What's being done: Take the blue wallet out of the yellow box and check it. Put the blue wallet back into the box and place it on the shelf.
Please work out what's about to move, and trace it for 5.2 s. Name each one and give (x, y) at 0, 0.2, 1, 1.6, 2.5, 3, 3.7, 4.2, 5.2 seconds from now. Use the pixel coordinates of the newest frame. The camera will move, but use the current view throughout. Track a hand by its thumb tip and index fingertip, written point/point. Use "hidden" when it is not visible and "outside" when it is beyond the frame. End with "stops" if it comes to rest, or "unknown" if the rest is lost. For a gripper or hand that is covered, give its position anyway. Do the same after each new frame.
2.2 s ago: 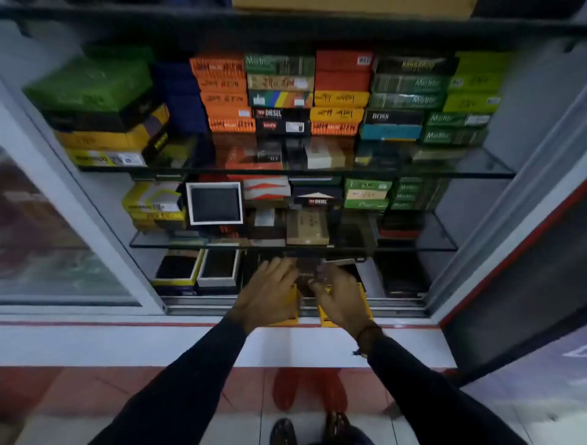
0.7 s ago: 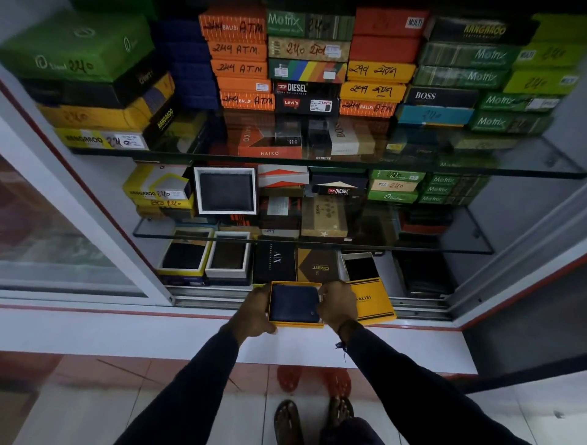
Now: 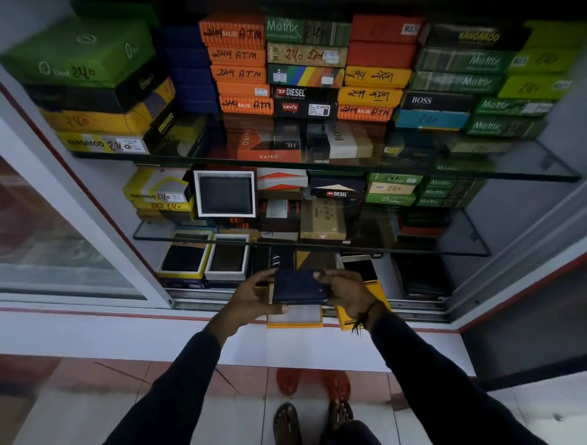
blue zip wallet: (300, 286) (308, 282) (304, 291) (288, 283) (309, 290) (311, 288) (303, 294) (293, 307) (311, 197)
yellow wallet box: (294, 315) (294, 315) (294, 315) (294, 315) (294, 315) (294, 315) (294, 315) (293, 311) (311, 197)
left hand: (285, 313)/(280, 274) (288, 298)/(288, 273) (281, 296)/(297, 291) (273, 298)/(272, 282) (295, 313)/(297, 287) (288, 315)/(288, 270) (290, 304)/(286, 287) (275, 300)/(273, 306) (288, 201)/(282, 190)
right hand: (314, 279)/(315, 278) (331, 263)/(320, 271) (311, 284)/(299, 279) (321, 289)/(335, 263) (340, 271)/(348, 258) (334, 268)/(319, 278) (328, 297)/(325, 280) (309, 309)/(314, 299) (335, 205)/(344, 194)

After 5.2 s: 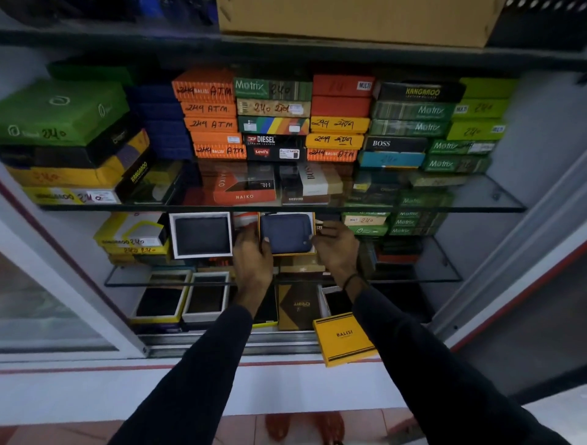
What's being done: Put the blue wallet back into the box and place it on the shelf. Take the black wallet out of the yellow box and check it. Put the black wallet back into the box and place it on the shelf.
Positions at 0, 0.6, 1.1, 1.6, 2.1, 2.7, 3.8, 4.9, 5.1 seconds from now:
black zip wallet: hidden hidden (337, 339) (291, 338) (290, 341) (288, 329) (278, 334) (296, 337) (319, 343)
yellow wallet box: hidden hidden (354, 344) (298, 348) (289, 351) (301, 363) stops
yellow Balisi box lid: (346, 338) (356, 333) (320, 320) (295, 365) hidden hidden hidden hidden hidden
left hand: (265, 239)/(259, 227) (364, 364)/(349, 309) (323, 353)/(316, 292) (275, 379)/(269, 322) (281, 372)/(274, 322) (282, 363)/(271, 322) (261, 356)/(264, 333) (282, 365)/(280, 327) (301, 372)/(305, 329)
right hand: (311, 239)/(319, 228) (374, 337)/(370, 343) (359, 345)/(359, 341) (317, 345)/(318, 342) (306, 346)/(315, 333) (297, 322)/(303, 313) (316, 315)/(319, 302) (333, 313)/(331, 311) (327, 318)/(318, 322)

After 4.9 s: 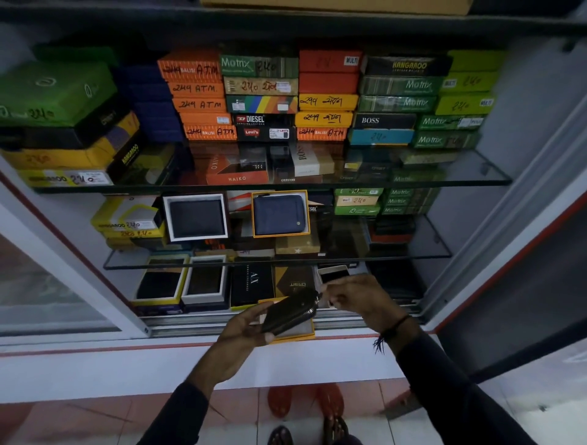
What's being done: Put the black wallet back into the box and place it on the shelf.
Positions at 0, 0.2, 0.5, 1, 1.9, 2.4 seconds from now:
black zip wallet: (290, 312) (312, 318) (299, 305) (298, 300) (315, 297) (355, 211)
yellow wallet box: (292, 328) (292, 328) (292, 328) (292, 328) (313, 301) (367, 198)
left hand: (277, 339)/(275, 304) (294, 344)/(298, 304) (284, 335)/(278, 284) (281, 319)/(283, 308) (300, 303)/(289, 285) (334, 215)/(324, 192)
right hand: (325, 288)/(324, 288) (320, 294)/(312, 298) (324, 284)/(306, 294) (318, 309)/(316, 291) (329, 297)/(340, 292) (364, 219)/(377, 210)

